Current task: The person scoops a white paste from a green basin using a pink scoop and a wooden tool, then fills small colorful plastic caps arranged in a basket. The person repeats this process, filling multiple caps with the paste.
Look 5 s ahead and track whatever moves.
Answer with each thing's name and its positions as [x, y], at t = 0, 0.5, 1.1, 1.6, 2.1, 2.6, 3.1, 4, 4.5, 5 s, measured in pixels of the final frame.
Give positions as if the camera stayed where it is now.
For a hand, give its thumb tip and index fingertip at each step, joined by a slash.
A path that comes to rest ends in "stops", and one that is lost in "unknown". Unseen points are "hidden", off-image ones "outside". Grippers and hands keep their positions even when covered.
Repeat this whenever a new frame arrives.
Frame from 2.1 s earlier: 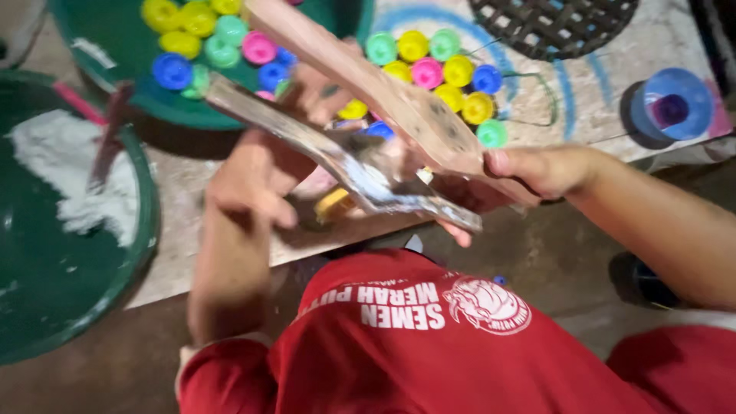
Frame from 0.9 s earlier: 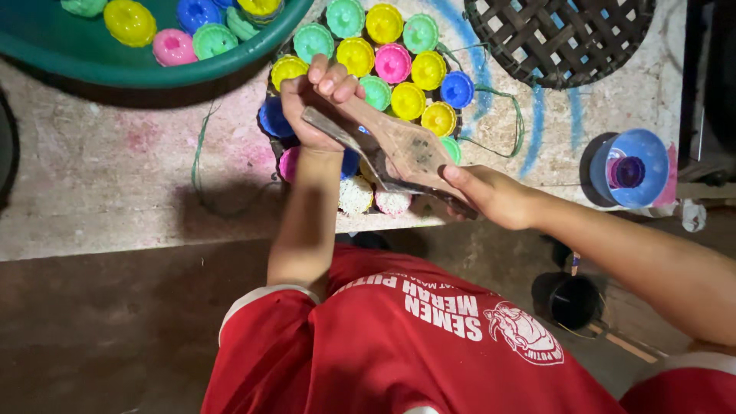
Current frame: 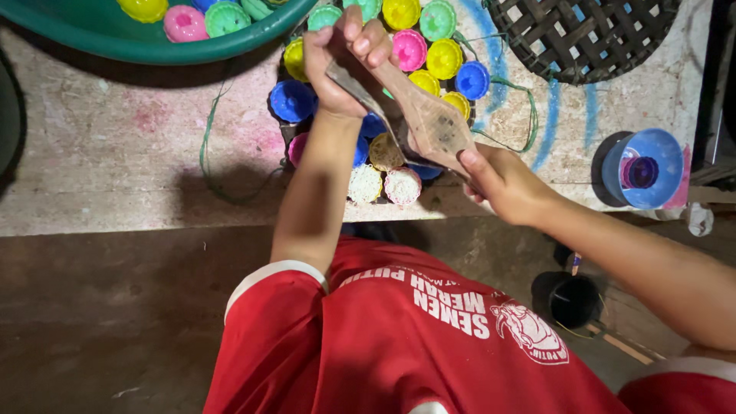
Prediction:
wooden dough press with brass nozzle: [430, 130] [431, 129] [443, 122] [473, 132] [523, 136] [502, 123] [520, 124] [449, 98] stops
left hand: [322, 30]/[344, 41] [330, 18]/[355, 30] [370, 95]/[388, 88] [381, 132]/[400, 105] [376, 144]/[389, 123] [404, 123]/[407, 117] [429, 100]/[429, 94] [359, 7]/[374, 26] [373, 4]/[384, 25] [375, 4]/[387, 22]
right hand: [465, 153]/[467, 187] [472, 146]/[476, 190] [481, 152]/[464, 172] [507, 168]/[476, 163] [552, 182]/[499, 158] [549, 158]/[484, 158] [569, 162]/[496, 151] [479, 113]/[481, 142] [487, 113]/[492, 150] [485, 112]/[487, 149]

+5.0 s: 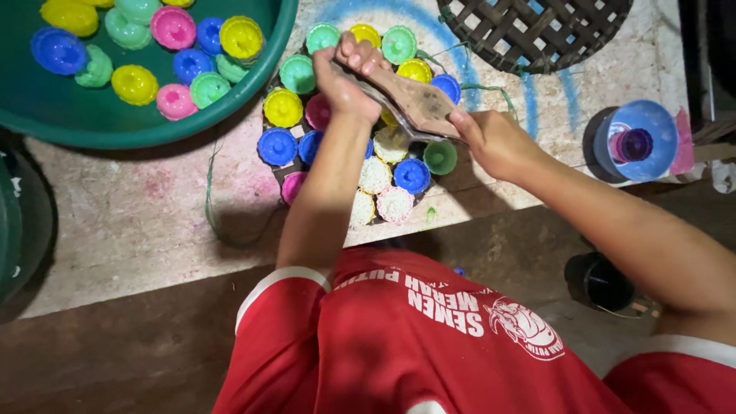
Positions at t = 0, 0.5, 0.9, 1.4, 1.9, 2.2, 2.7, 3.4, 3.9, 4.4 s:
wooden dough press with brass nozzle: [421, 109] [424, 100] [450, 78] [407, 167] [452, 384] [246, 388] outside outside outside outside
left hand: [328, 45]/[342, 58] [331, 35]/[361, 47] [383, 120]/[392, 102] [466, 187]/[461, 171] [406, 397]/[413, 366] [214, 402]/[216, 371] outside outside outside outside
right hand: [452, 115]/[467, 147] [460, 109]/[466, 137] [481, 96]/[479, 131] [487, 212]/[509, 157] [538, 413]/[510, 341] outside/[371, 361] outside outside outside outside

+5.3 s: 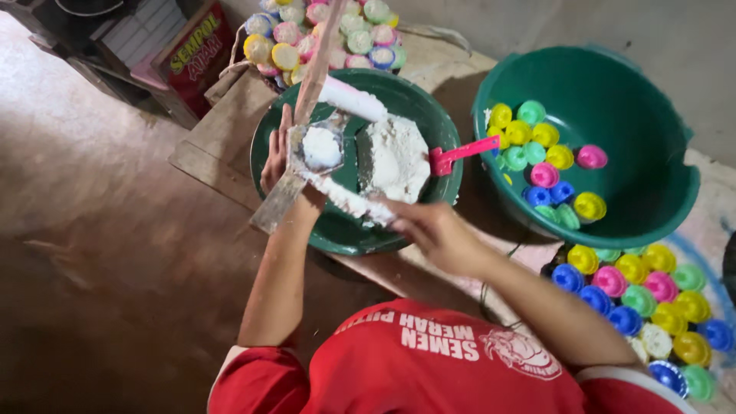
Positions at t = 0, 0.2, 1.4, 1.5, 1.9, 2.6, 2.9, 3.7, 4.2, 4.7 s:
wooden dough press with brass nozzle: [317, 145] [337, 149] [495, 245] [506, 269] [587, 348] outside outside outside outside outside
long wooden spatula: [397, 221] [412, 192] [436, 165] [436, 165] [436, 165] [436, 165] [436, 165] [436, 165] hidden hidden
round woven tray of colorful molds: [644, 313] [644, 313] [644, 313] [644, 313] [644, 313] [644, 313] [653, 305] outside [722, 328] outside
left hand: [332, 157]/[307, 123] [339, 154]/[317, 123] [458, 282]/[479, 246] [470, 295]/[484, 263] [569, 386]/[595, 367] [583, 290]/[588, 275] [557, 296]/[554, 291] [717, 360]/outside [719, 374]/outside outside
right hand: [404, 218]/[381, 188] [405, 193]/[391, 167] [609, 222]/[643, 132] [607, 283]/[630, 248] [614, 379]/[639, 349] outside outside outside outside outside

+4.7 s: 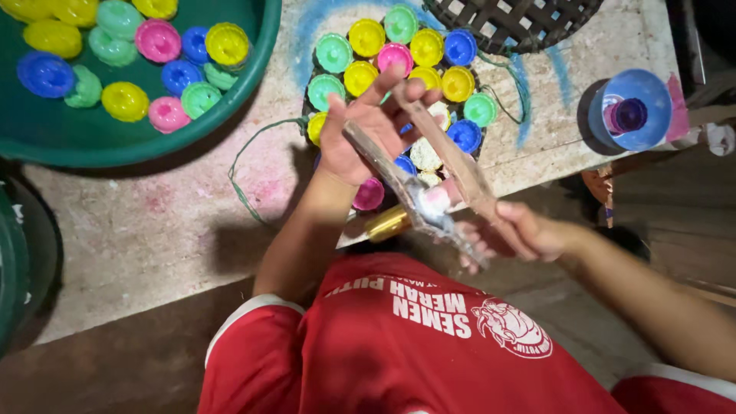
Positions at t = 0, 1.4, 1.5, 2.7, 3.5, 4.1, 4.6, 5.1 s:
wooden dough press with brass nozzle: [443, 195] [410, 131] [403, 137] [450, 102] [408, 110] [409, 112] [404, 109] [417, 98]
left hand: [333, 88]/[398, 61] [315, 70]/[326, 71] [312, 69]/[323, 70] [372, 156]/[382, 119] [306, 44]/[332, 65] [314, 42]/[336, 63] [310, 36]/[333, 57] [319, 28]/[342, 48]
right hand: [495, 196]/[451, 220] [445, 149]/[458, 182] [440, 153]/[454, 188] [484, 127]/[473, 155] [446, 112]/[463, 152] [443, 116]/[455, 144] [440, 111]/[453, 140] [449, 102]/[461, 132]

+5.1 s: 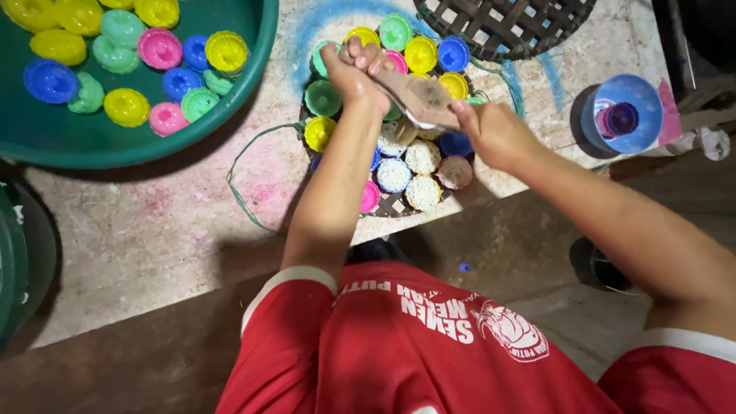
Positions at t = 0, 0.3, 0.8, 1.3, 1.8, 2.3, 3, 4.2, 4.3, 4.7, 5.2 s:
wooden dough press with brass nozzle: [422, 101] [428, 99] [470, 65] [400, 251] outside outside outside outside outside outside outside
long wooden spatula: hidden hidden outside outside outside outside outside [46, 245] [38, 237] [23, 266] outside
left hand: [328, 34]/[350, 53] [335, 53]/[373, 55] [370, 125]/[377, 90] [385, 214]/[383, 177] [304, 330]/[289, 292] outside outside outside outside outside outside
right hand: [453, 105]/[466, 134] [466, 104]/[473, 139] [498, 89]/[488, 125] [529, 296]/[541, 223] outside unknown

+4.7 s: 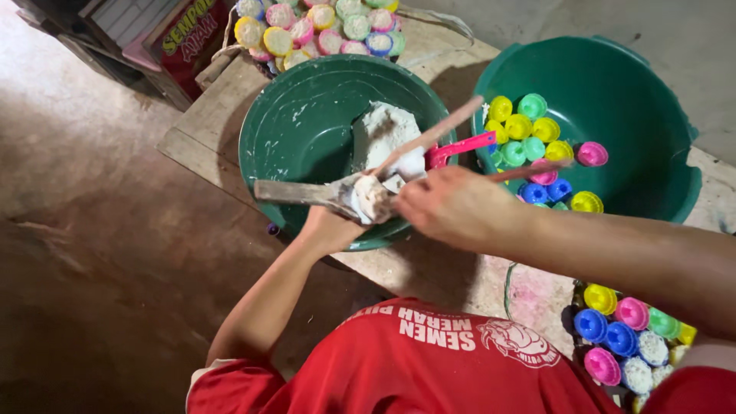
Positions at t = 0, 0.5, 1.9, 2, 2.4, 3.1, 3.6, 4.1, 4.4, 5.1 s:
wooden dough press with brass nozzle: [361, 195] [357, 190] [313, 149] [327, 149] [325, 149] [335, 183] [297, 141] [311, 145] [314, 136] [440, 183]
long wooden spatula: [466, 186] [490, 158] [413, 168] [410, 164] [444, 184] [494, 179] [481, 171] [402, 179] [379, 207] hidden
left hand: [375, 210]/[369, 175] [376, 195]/[372, 161] [336, 149]/[319, 123] [344, 149]/[325, 126] [343, 142]/[322, 100] [355, 186]/[351, 145] [329, 151]/[315, 121] [334, 145]/[319, 123] [330, 140]/[316, 116] [410, 232]/[427, 228]
right hand: [426, 210]/[412, 195] [444, 185]/[432, 181] [409, 182]/[393, 154] [406, 174]/[392, 144] [430, 189]/[411, 169] [432, 192]/[428, 179] [434, 180]/[422, 162] [403, 186]/[382, 154] [383, 205]/[365, 176] [522, 167]/[508, 103]

